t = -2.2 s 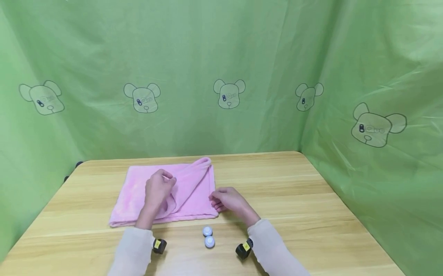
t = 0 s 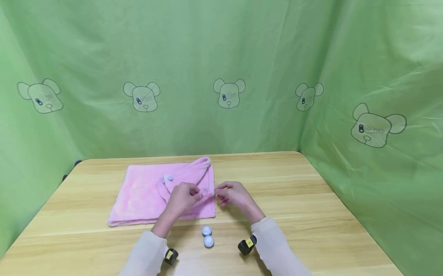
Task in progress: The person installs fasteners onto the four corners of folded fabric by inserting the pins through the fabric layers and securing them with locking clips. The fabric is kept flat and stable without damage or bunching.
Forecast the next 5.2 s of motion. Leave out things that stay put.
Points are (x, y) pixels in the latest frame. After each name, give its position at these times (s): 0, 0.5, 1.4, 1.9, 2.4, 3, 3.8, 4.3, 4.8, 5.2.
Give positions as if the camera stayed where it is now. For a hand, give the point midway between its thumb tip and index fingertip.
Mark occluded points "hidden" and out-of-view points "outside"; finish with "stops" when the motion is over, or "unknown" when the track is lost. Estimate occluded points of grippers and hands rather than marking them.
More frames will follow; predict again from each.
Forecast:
small blue fastener pin: hidden (240, 204) hidden hidden (210, 198) (217, 201) (209, 201) (208, 201) (207, 204) hidden
right hand: (226, 191) (238, 189) (244, 200) (228, 197) (219, 199) (226, 199) (218, 200) (218, 199) (217, 195) (217, 200)

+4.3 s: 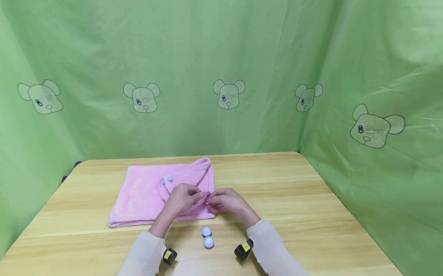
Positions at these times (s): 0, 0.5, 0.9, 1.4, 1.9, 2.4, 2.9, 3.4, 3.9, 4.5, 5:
round light blue fastener cap: (206, 232) (206, 232) (206, 232) (206, 232) (206, 232) (207, 229) (208, 226) (201, 209) (195, 193) stops
round light blue fastener cap: (209, 242) (209, 242) (209, 242) (209, 242) (209, 242) (209, 243) (201, 236) (204, 225) stops
left hand: (215, 196) (215, 198) (215, 201) (215, 203) (214, 211) (223, 232) (217, 229) (210, 212) (211, 194) (211, 187) (212, 190)

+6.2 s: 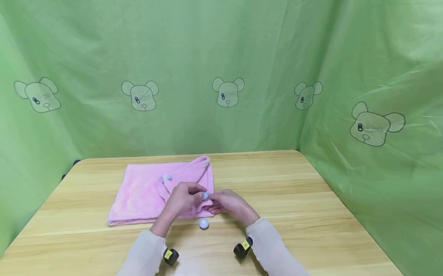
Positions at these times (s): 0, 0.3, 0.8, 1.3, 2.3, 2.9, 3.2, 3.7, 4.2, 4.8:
round light blue fastener cap: (205, 195) (205, 196) (206, 199) (205, 197) (189, 180) (173, 175) stops
left hand: (216, 193) (215, 193) (216, 195) (217, 200) (198, 181) (183, 179) (187, 184) (193, 182) (206, 213) (205, 205)

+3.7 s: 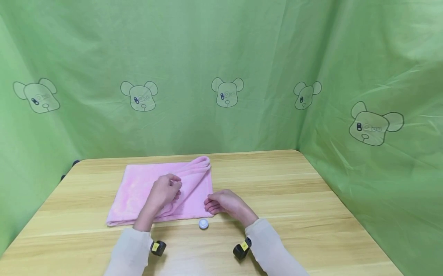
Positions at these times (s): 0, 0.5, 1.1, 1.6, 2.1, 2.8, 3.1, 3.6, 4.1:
small blue fastener pin: hidden hidden hidden hidden hidden (239, 204) (238, 205) (224, 201) (207, 203)
left hand: (193, 182) (205, 213) (205, 205) (213, 201) (212, 199) (210, 196) stops
right hand: (217, 200) (217, 199) (216, 200) (216, 200) (221, 193) (248, 200) (249, 202) (233, 199) (216, 201)

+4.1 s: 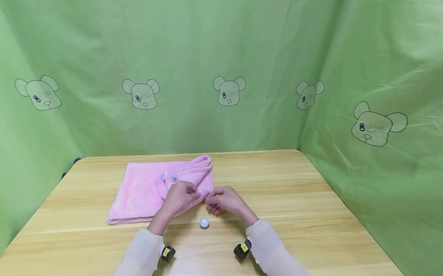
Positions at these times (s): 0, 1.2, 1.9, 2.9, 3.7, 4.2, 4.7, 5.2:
round light blue fastener cap: (204, 222) (204, 222) (204, 222) (204, 223) (205, 215) (201, 206) (196, 192) (196, 192)
left hand: (211, 194) (211, 194) (215, 200) (212, 216) (215, 216) (212, 208) (210, 193) (212, 193)

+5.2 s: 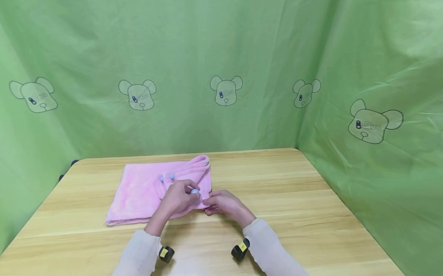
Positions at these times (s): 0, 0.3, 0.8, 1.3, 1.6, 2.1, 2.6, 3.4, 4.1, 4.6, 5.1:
round light blue fastener cap: (195, 192) (196, 194) (199, 195) (200, 195) (202, 194) (201, 196) (200, 197) (202, 200) (203, 197) (206, 203) (205, 203)
left hand: (210, 193) (208, 190) (210, 191) (212, 192) (213, 194) (213, 195) (212, 196) (214, 199) (214, 199) (214, 201) (179, 176)
right hand: (213, 202) (214, 202) (214, 203) (213, 203) (214, 203) (214, 201) (212, 198) (212, 200) (215, 197) (220, 194) (222, 194)

